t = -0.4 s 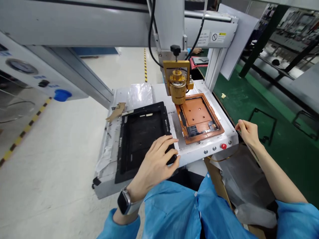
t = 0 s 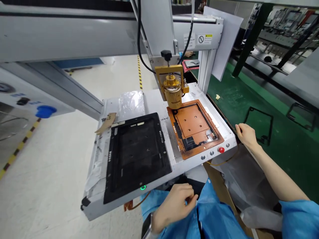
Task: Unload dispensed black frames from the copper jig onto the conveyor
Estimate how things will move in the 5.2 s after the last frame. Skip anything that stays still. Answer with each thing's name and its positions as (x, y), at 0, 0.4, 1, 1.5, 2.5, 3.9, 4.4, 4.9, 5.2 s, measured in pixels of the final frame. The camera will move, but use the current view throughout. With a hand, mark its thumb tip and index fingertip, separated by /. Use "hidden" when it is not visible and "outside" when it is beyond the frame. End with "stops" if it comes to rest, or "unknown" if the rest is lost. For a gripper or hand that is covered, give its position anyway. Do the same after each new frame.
left hand: (195, 194)/(186, 203) (184, 175)/(183, 184) (184, 175)/(183, 187) stops

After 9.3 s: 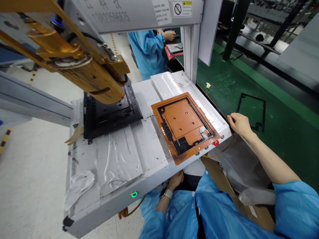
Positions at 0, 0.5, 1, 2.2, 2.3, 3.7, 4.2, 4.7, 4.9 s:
copper jig cover plate: (184, 126) (184, 126) hidden (157, 113) (156, 108) (157, 115) stops
black plastic frame: (184, 126) (184, 126) (184, 126) (192, 129) (194, 130) (305, 116) outside outside outside
right hand: (228, 117)/(232, 122) (227, 117)/(231, 122) (226, 117)/(226, 119) (195, 147)/(194, 143) (197, 146)/(197, 144) (252, 140)/(248, 138) (297, 126)/(295, 121) (242, 124)/(238, 121) (242, 123)/(239, 121)

